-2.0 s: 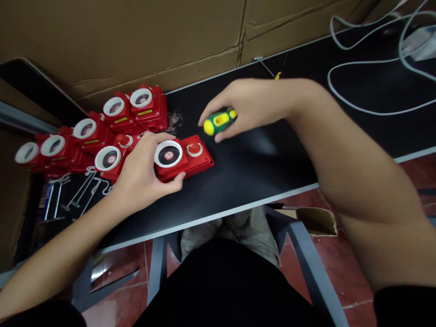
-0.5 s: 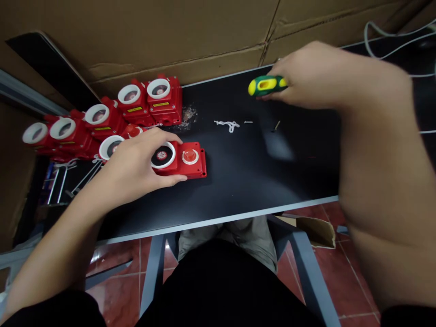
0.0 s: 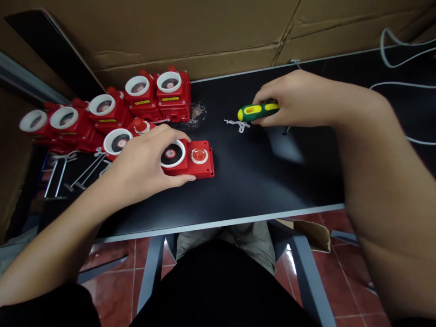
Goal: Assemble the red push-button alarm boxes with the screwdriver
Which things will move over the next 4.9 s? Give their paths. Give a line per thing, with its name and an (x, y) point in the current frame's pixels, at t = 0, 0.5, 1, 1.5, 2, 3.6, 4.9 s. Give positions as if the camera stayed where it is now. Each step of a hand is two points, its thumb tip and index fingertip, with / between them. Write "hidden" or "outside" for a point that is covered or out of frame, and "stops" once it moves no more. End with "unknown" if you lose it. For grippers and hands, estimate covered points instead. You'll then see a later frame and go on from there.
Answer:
green and yellow screwdriver: (258, 112) (231, 162) (235, 170) (229, 173) hidden hidden (285, 161)
small silver screw: (239, 141) (213, 164) stops
right hand: (254, 123)/(256, 120) (214, 170)/(210, 167) (211, 169)/(212, 170) (208, 173)/(208, 172) (231, 115)/(221, 130) unknown

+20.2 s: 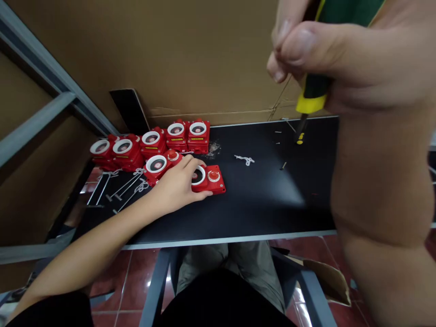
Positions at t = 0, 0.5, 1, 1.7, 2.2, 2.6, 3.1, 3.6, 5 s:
green and yellow screwdriver: (322, 68) (277, 135) (257, 154) (297, 127) (294, 133) (280, 139) (280, 138) (253, 158) (268, 141)
small silver screw: (278, 144) hidden hidden hidden (279, 142) (265, 150) (268, 145) (232, 162) (227, 171)
knotted white string: (245, 160) (245, 160) (241, 158) (268, 154) (268, 154) (268, 154) (268, 154) hidden hidden
left hand: (208, 193)/(203, 172) (213, 195)/(210, 162) (213, 197)/(212, 168) (214, 195)/(211, 169) (213, 193)/(211, 168) (213, 193)/(211, 168) (214, 194)/(211, 168) (216, 194)/(213, 167) (213, 195)/(210, 173)
right hand: (258, 33)/(271, 67) (260, 144)/(262, 144) (248, 161)/(248, 160) (279, 137)/(276, 136) (286, 141)/(281, 140) (268, 150)/(266, 149) (271, 148)/(270, 148) (233, 166)/(232, 166) (237, 145)/(250, 154)

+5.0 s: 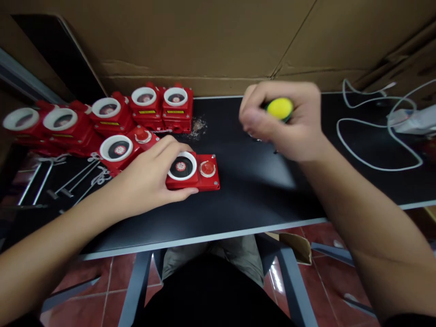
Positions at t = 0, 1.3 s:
green and yellow screwdriver: (279, 111) (255, 90)
right hand: (230, 116)/(247, 132) (236, 24)/(263, 96)

